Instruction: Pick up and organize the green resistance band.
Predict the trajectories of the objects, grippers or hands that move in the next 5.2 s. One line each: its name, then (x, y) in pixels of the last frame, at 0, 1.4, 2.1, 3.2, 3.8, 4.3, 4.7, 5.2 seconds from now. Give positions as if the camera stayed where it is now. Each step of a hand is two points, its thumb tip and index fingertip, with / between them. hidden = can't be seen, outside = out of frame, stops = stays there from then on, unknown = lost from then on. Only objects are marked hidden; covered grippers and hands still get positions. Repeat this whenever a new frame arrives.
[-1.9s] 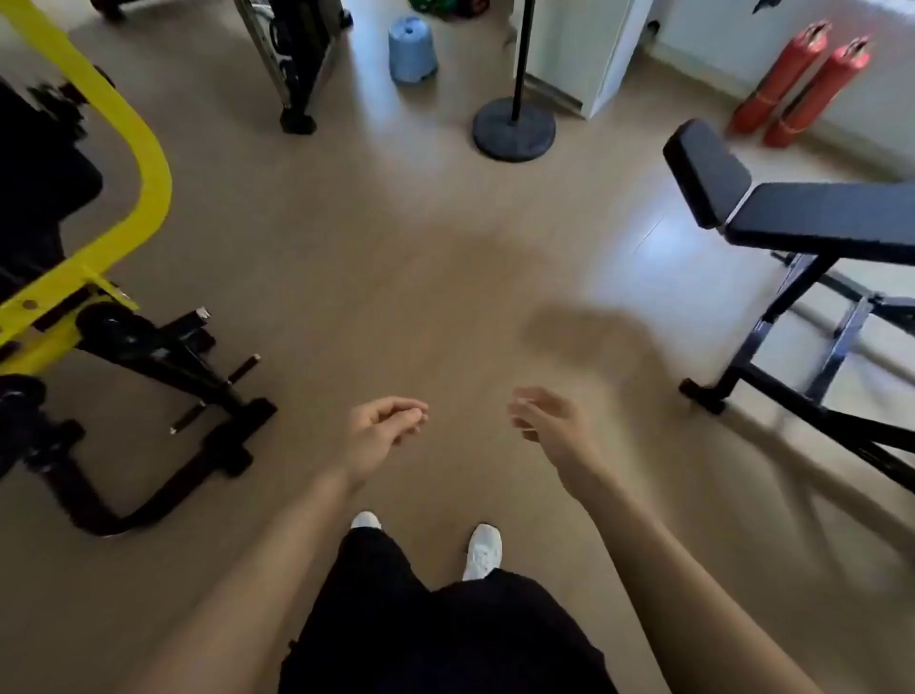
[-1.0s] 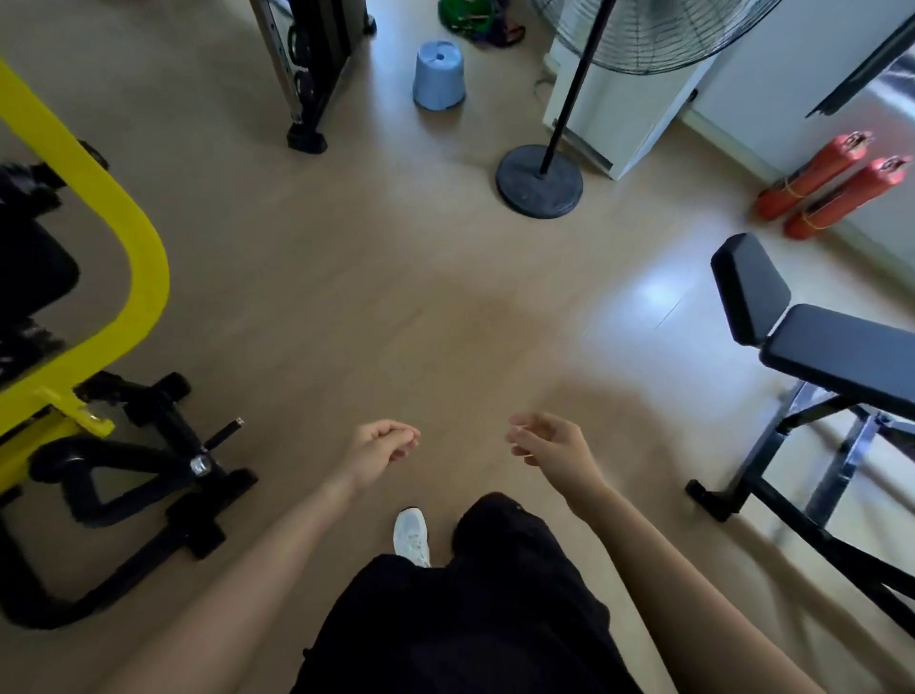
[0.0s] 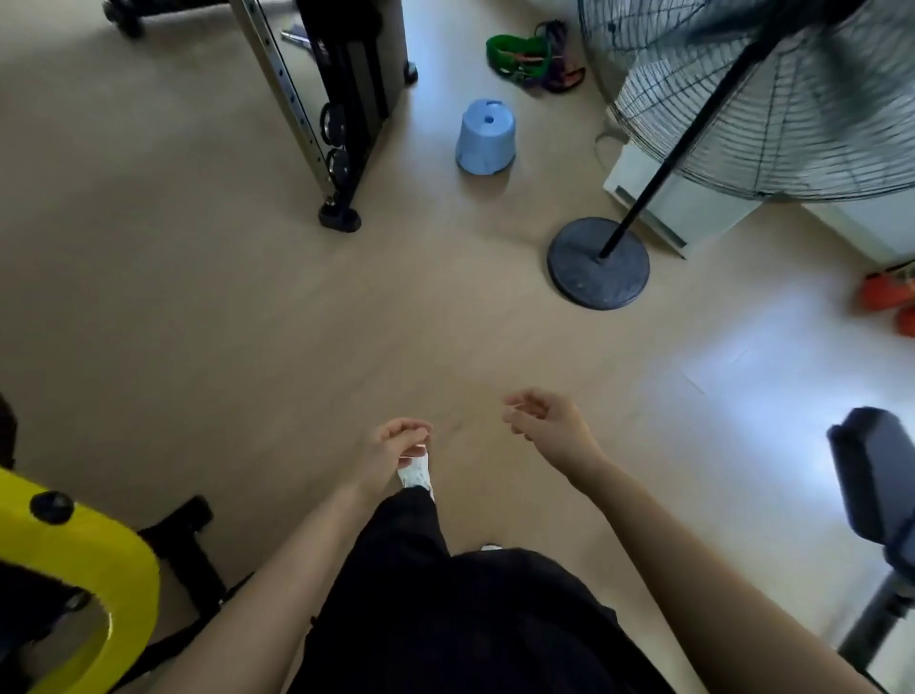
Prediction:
green resistance band: (518, 57) (518, 57) (518, 57) (518, 57) (518, 57) (516, 69) (519, 80) (520, 54)
left hand: (420, 432)/(432, 431) (380, 0)/(387, 6) outside outside outside (532, 31)/(535, 29) (531, 47)/(531, 40) (531, 13)/(532, 12)
right hand: (510, 412)/(504, 409) (446, 4)/(444, 8) outside outside outside (546, 38)/(553, 33) (544, 52)/(546, 53) (546, 33)/(548, 30)

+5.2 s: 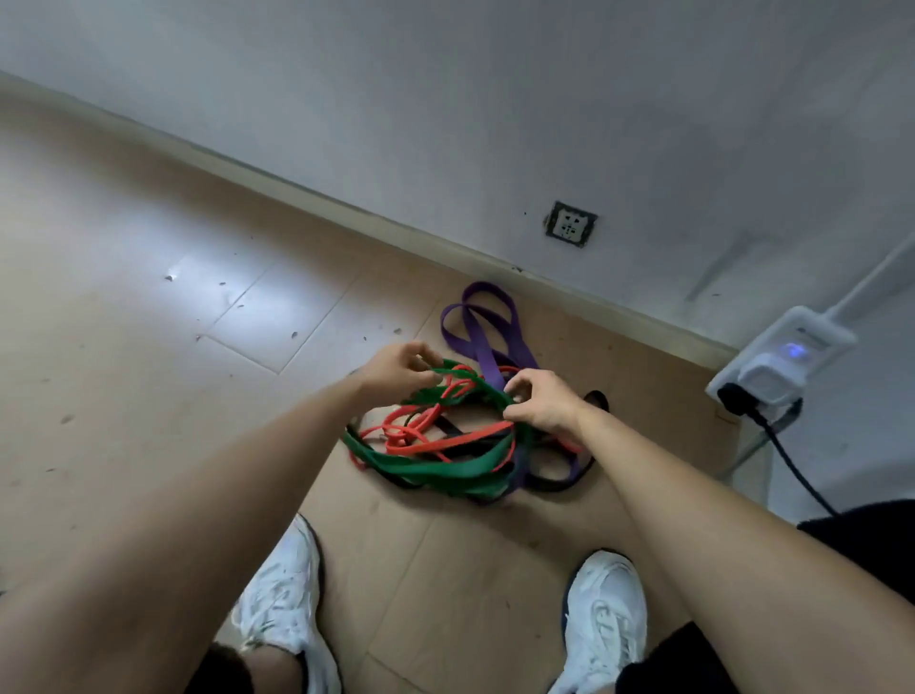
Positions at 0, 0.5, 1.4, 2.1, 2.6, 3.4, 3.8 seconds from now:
green resistance band: (436, 444) (437, 362) (535, 274) (481, 235) (547, 148) (558, 146) (557, 119)
left hand: (438, 379)/(439, 370) (403, 352)/(415, 299) (524, 273)/(532, 261) (474, 283)/(483, 242) (498, 245)/(484, 224) (483, 271)/(480, 264) (506, 113)/(524, 86)
right hand: (504, 418)/(505, 400) (513, 330)/(506, 300) (606, 191)/(612, 216) (498, 258)/(499, 233) (644, 132)/(629, 127) (608, 144)/(602, 118) (605, 204)/(610, 170)

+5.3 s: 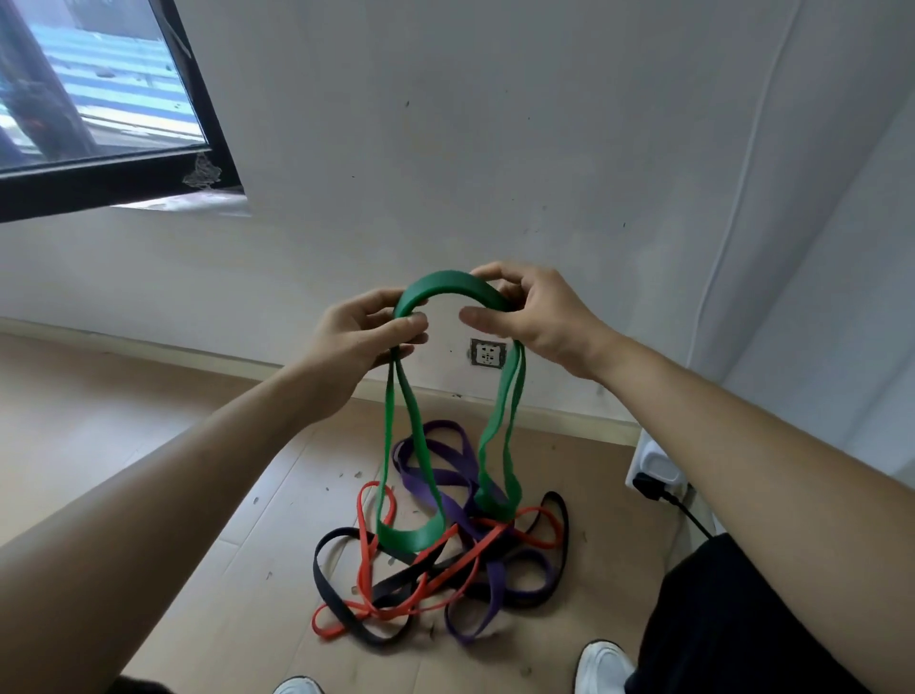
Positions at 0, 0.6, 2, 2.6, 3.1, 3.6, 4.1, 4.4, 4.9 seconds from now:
green resistance band: (450, 283) (450, 301) (448, 365) (491, 353) (434, 358) (421, 406) (431, 392) (440, 382) (442, 406)
left hand: (421, 324)/(426, 308) (461, 370)/(462, 348) (515, 408)/(462, 349) (485, 420)/(491, 397) (439, 390)/(437, 377) (450, 402)/(447, 386) (437, 425)/(431, 392) (406, 398)/(432, 368) (457, 376)/(454, 344)
right hand: (461, 316)/(464, 297) (457, 314)/(456, 272) (433, 270)/(444, 257) (571, 185)/(564, 195) (571, 322)/(561, 303) (448, 394)/(434, 314) (455, 389)/(448, 372) (459, 385)/(456, 367) (459, 380)/(454, 361)

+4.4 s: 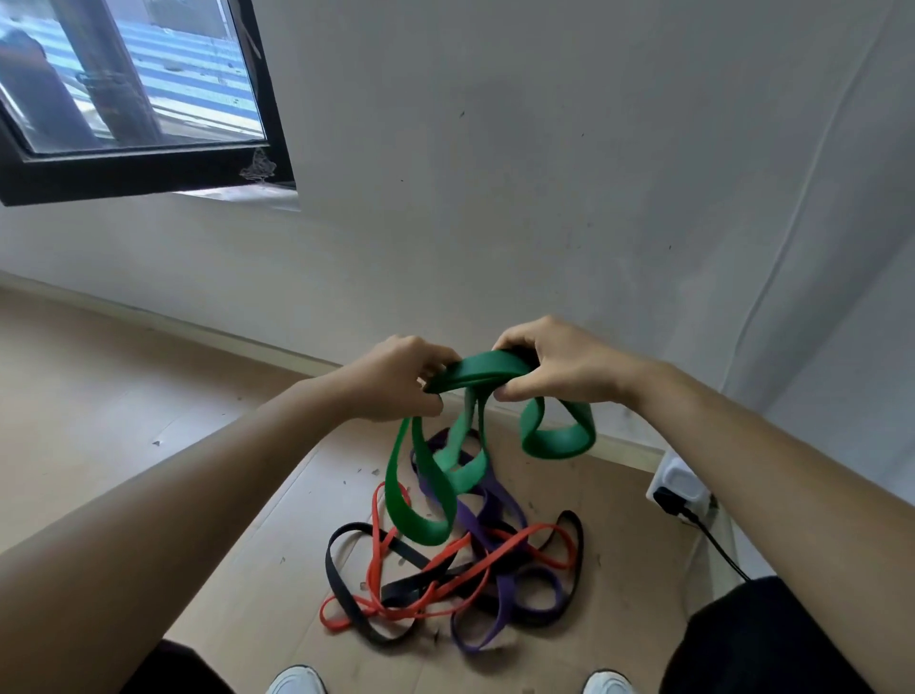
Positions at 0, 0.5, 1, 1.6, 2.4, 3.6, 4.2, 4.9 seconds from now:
green resistance band: (475, 389) (476, 414) (475, 418) (443, 407) (432, 413) (459, 478) (455, 481) (536, 485)
left hand: (438, 402)/(467, 374) (493, 385)/(492, 353) (487, 372)/(480, 364) (458, 345)/(469, 358) (427, 342)/(440, 347) (479, 391)/(465, 394) (446, 377)/(435, 399) (459, 460)/(455, 461)
right hand: (494, 394)/(492, 376) (495, 389)/(490, 370) (496, 377)/(494, 350) (403, 424)/(463, 366) (467, 377)/(464, 372) (451, 454)/(455, 403) (451, 455)/(467, 427) (533, 474)/(533, 441)

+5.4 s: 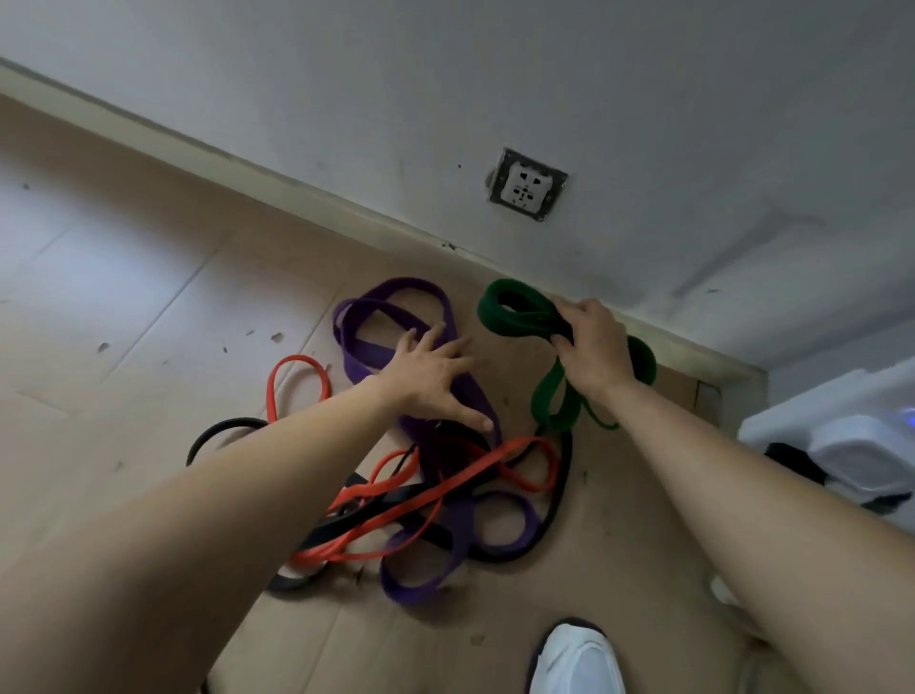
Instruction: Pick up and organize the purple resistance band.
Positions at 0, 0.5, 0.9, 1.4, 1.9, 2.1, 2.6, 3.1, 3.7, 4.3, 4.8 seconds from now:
green resistance band: (550, 336) (524, 335) (472, 331) (473, 331) (488, 336) (488, 336) (488, 336) (488, 345) (489, 341) (488, 350) (486, 334)
purple resistance band: (436, 429) (410, 440) (401, 458) (376, 453) (329, 465) (333, 483) (340, 651) (421, 551) (408, 517) (380, 515) (409, 491)
orange-red resistance band: (400, 494) (374, 510) (361, 545) (369, 555) stops
black resistance band: (393, 508) (353, 526) (339, 562) (329, 557) stops
left hand: (490, 424)/(479, 359) (425, 451)/(407, 406) (397, 484)/(392, 440) (365, 423)/(357, 388) (355, 389)/(307, 347) (317, 422)/(309, 396) (280, 528)/(278, 518) (363, 417)/(335, 396) (421, 449)/(400, 416) (338, 470)/(333, 466) (456, 454)/(457, 417)
right hand: (554, 334)/(553, 296) (520, 327)/(515, 293) (463, 328)/(463, 314) (453, 341)/(474, 296) (410, 418)/(422, 372) (418, 435)/(436, 373) (471, 456)/(478, 426) (525, 388)/(532, 394) (508, 404)/(523, 385) (483, 436)/(486, 409) (547, 383)/(531, 374)

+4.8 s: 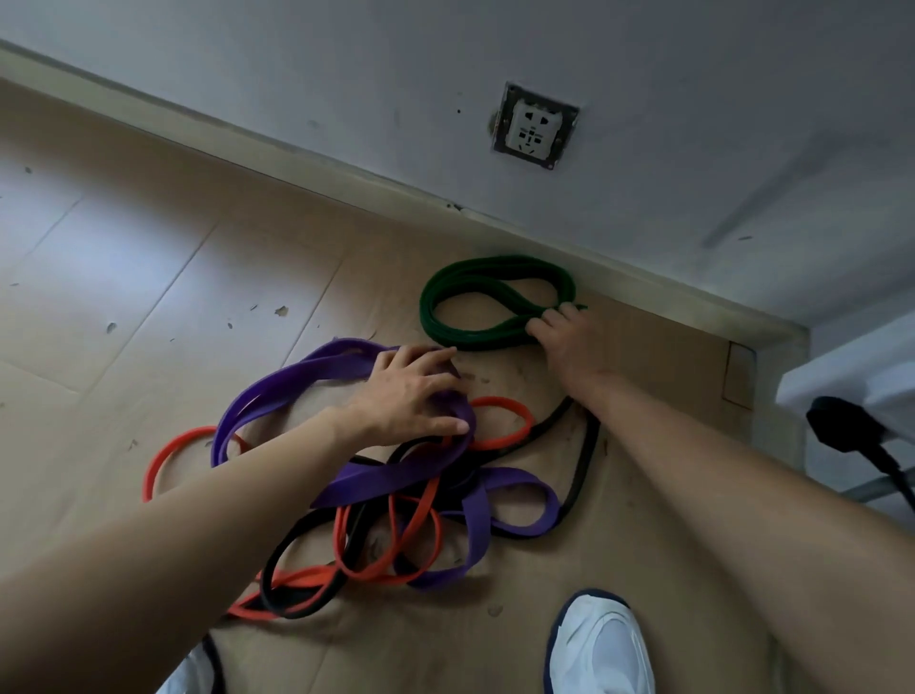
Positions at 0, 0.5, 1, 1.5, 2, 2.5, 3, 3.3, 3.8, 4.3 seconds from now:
green resistance band: (497, 302) (500, 310) (505, 327) stops
purple resistance band: (400, 458) (407, 455) (410, 465) (388, 550) outside hidden hidden hidden hidden hidden
orange-red resistance band: (383, 529) (383, 529) (383, 529) (351, 570) (358, 631) outside stops
black resistance band: (357, 527) (357, 527) (361, 534) (344, 678) stops
left hand: (466, 425)/(468, 388) (464, 411)/(443, 389) (448, 456)/(430, 425) (377, 594)/(369, 564) (114, 663)/(108, 615) unknown
right hand: (563, 350)/(545, 341) (524, 394)/(534, 377) (542, 451)/(548, 454) (470, 522)/(424, 459) (546, 693)/(535, 666) unknown

